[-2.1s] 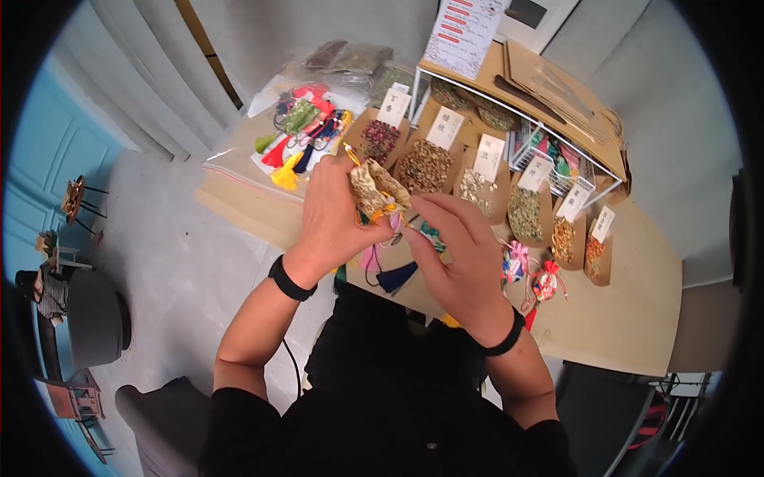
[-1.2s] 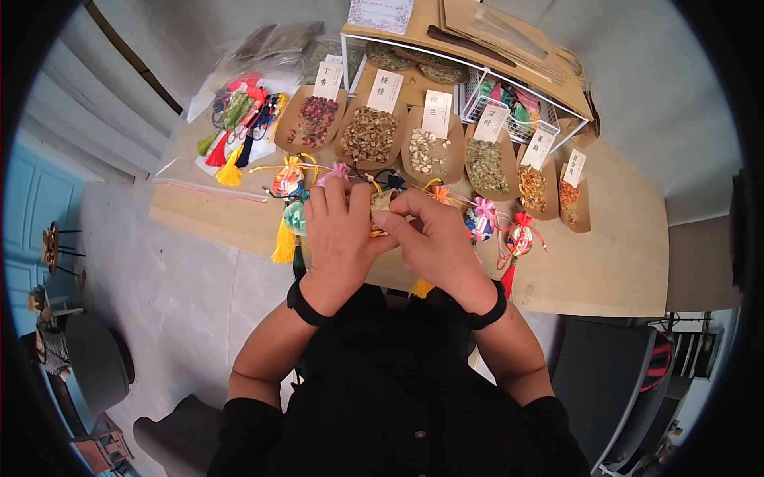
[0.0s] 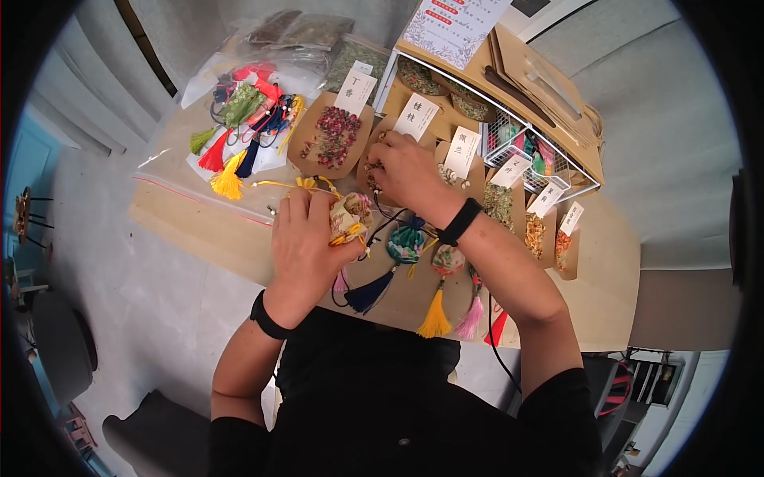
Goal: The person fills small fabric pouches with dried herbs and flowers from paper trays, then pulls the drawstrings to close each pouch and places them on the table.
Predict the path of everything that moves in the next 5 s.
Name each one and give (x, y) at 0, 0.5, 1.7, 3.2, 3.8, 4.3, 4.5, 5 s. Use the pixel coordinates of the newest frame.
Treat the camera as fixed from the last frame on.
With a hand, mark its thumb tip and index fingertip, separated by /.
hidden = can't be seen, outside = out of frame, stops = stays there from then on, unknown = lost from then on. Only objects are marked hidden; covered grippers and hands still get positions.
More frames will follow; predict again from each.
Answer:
gold brocade pouch with yellow tassel: (349, 218) (369, 194) (397, 164) (379, 171) (400, 162) (378, 147) (365, 145) (358, 150)
left hand: (352, 241)/(333, 203) (369, 217)/(351, 178) (397, 185)/(375, 147) (377, 198)/(358, 156) (402, 186)/(376, 147) (385, 170)/(357, 135) (373, 167)/(344, 133) (366, 174)/(337, 141)
right hand: (377, 172)/(377, 160) (383, 175)/(385, 153) (408, 151)/(401, 135) (399, 169)/(395, 157) (409, 146)/(402, 137) (417, 160)/(414, 138) (408, 193)/(403, 155) (377, 187)/(381, 155)

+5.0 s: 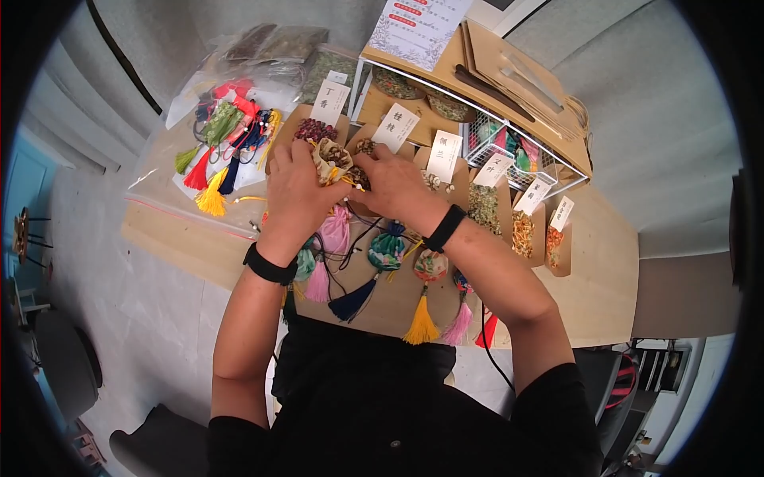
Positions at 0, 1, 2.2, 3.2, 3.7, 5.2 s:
gold brocade pouch with yellow tassel: (331, 161) (370, 168) (356, 169) (378, 166) (389, 159) (479, 312)
left hand: (340, 184)/(309, 154) (373, 189)/(345, 154) (359, 190)/(332, 156) (386, 190)/(355, 156) (408, 185)/(373, 152) (459, 304)/(449, 314)
right hand: (354, 196)/(357, 163) (375, 153)/(375, 147) (380, 193)/(375, 175) (387, 155)/(381, 148) (428, 149)/(418, 132) (511, 323)/(510, 319)

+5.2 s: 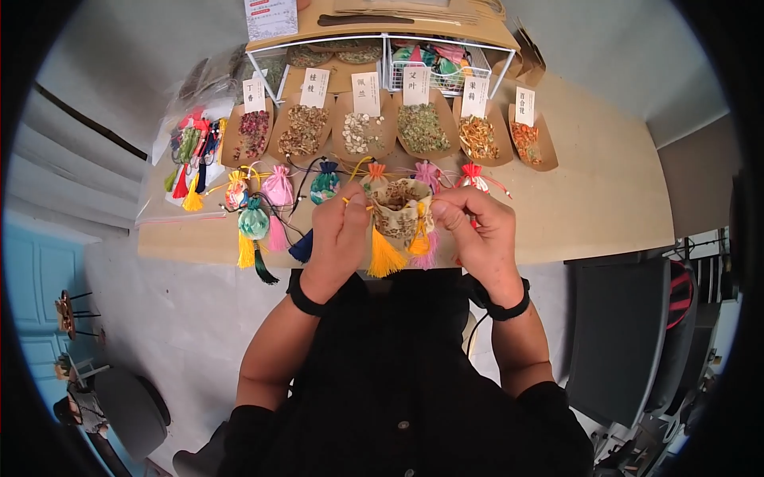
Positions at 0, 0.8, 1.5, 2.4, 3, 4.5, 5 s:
gold brocade pouch with yellow tassel: (400, 207) (327, 293) (292, 224) (281, 215) stops
olive green pouch with green tassel: (189, 141) (189, 141) (189, 141) (189, 141) (191, 137) (322, 181) (334, 185)
left hand: (360, 200)/(362, 216) (265, 312)/(267, 327) (252, 207)/(247, 216) (188, 171)/(175, 168) (203, 148)/(179, 136) (347, 205)/(310, 162) (339, 204)/(319, 174)
right hand: (437, 208)/(436, 205) (381, 271)/(381, 270) (331, 213)/(336, 215) (317, 244)/(318, 229) (306, 239)/(312, 236) (329, 202)/(336, 199) (347, 152)/(348, 146)

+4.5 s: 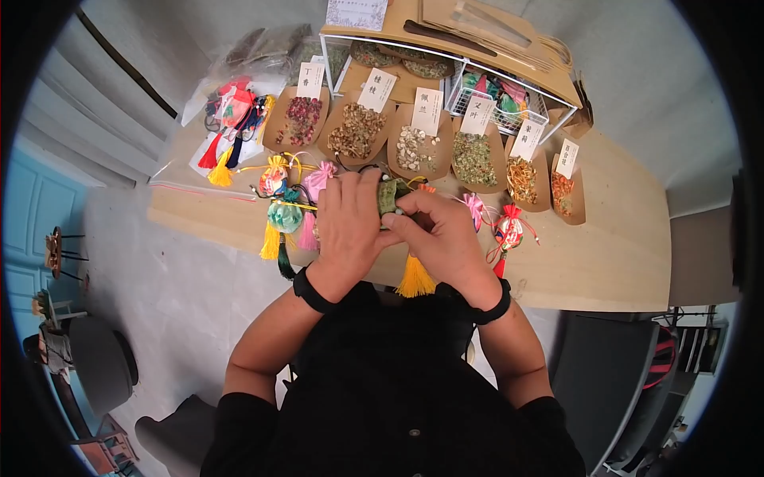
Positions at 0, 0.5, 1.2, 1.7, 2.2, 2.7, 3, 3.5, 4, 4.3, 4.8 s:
olive green pouch with green tassel: (387, 197) (392, 201) (386, 188) (384, 181) (391, 162) (398, 153) (411, 146) (416, 146) (368, 133) (366, 137) (373, 142)
left hand: (401, 224)/(378, 174) (392, 221)/(380, 186) (388, 209)/(371, 176) (382, 200)/(369, 170) (390, 182)/(373, 152) (396, 173)/(377, 141) (416, 169)/(391, 136) (418, 165)/(395, 134) (378, 154)/(349, 126) (378, 156)/(346, 131) (380, 163)/(352, 134)
right hand: (391, 220)/(397, 218) (418, 174)/(419, 166) (406, 164)/(399, 136) (412, 163)/(404, 141) (417, 158)/(409, 144) (418, 139)/(417, 129) (415, 130)/(413, 124) (425, 123)/(418, 116) (406, 158)/(407, 130) (398, 155)/(401, 133) (404, 161)/(405, 139)

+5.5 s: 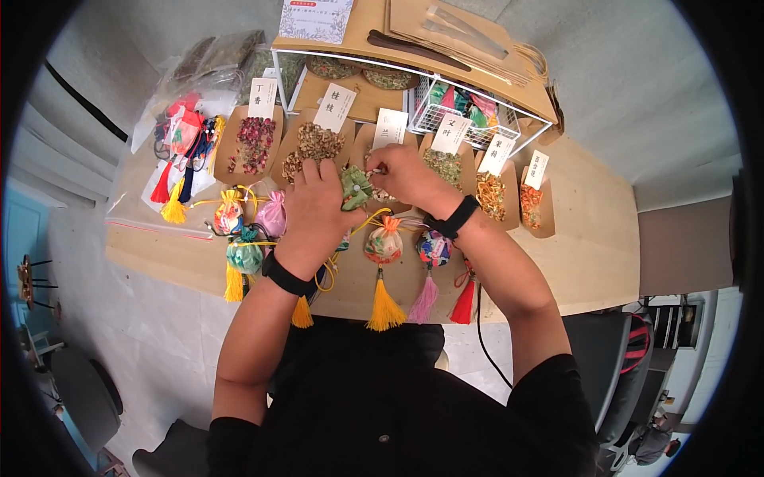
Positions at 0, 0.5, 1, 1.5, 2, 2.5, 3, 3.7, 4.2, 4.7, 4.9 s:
olive green pouch with green tassel: (355, 187) (377, 179) (345, 168) (345, 186) (356, 196) (375, 192) (390, 216) (413, 309) (425, 333) (422, 337) (400, 338)
left hand: (354, 212)/(332, 177) (383, 201)/(357, 168) (357, 192)/(324, 163) (350, 208)/(324, 176) (353, 217)/(334, 182) (382, 214)/(357, 180) (412, 237)/(364, 197) (433, 331)/(400, 278) (400, 339)/(402, 321) (387, 340)/(375, 346) (326, 339)/(324, 355)
right hand: (374, 179)/(372, 169) (385, 176)/(382, 164) (399, 185)/(394, 162) (384, 192)/(376, 174) (383, 182)/(381, 176) (383, 184)/(379, 173) (442, 244)/(447, 203) (430, 336)/(427, 330) (455, 332)/(448, 337) (454, 330)/(450, 331) (454, 345)/(455, 346)

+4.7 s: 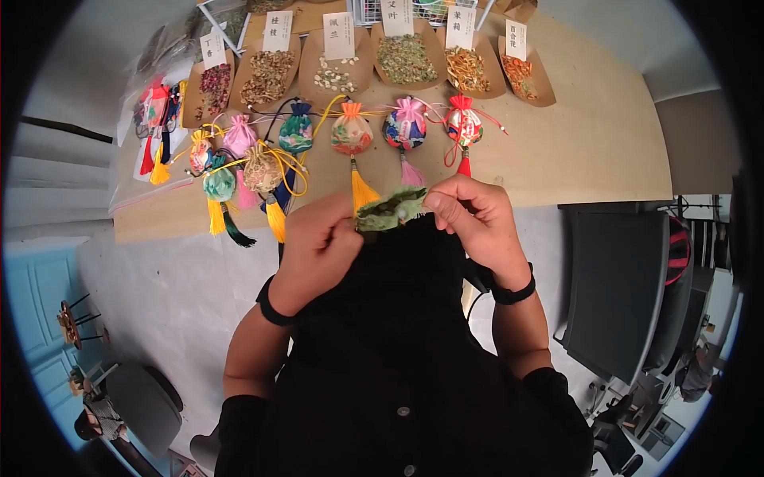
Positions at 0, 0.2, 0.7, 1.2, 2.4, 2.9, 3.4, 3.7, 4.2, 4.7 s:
olive green pouch with green tassel: (390, 211) (372, 222) (319, 202) (313, 179) stops
red and pink pouch with red tassel: (153, 106) (153, 106) (153, 106) (153, 106) (146, 97) (165, 122) (327, 124) (347, 127) (347, 121) (368, 110)
left hand: (344, 219)/(333, 229) (289, 238)/(291, 257) (256, 199)/(249, 216) (263, 160)/(250, 168) (162, 104)/(134, 104) (188, 126)/(145, 128) (361, 153)/(299, 119) (375, 157)/(309, 120) (384, 150)/(317, 117) (387, 161)/(320, 79)
right hand: (433, 200)/(430, 204) (445, 226)/(446, 227) (378, 183)/(384, 188) (368, 163)/(374, 164) (415, 177)/(415, 181) (272, 158)/(262, 129) (356, 139)/(354, 112) (374, 151)/(376, 114) (372, 143)/(377, 122) (381, 128)/(384, 116)

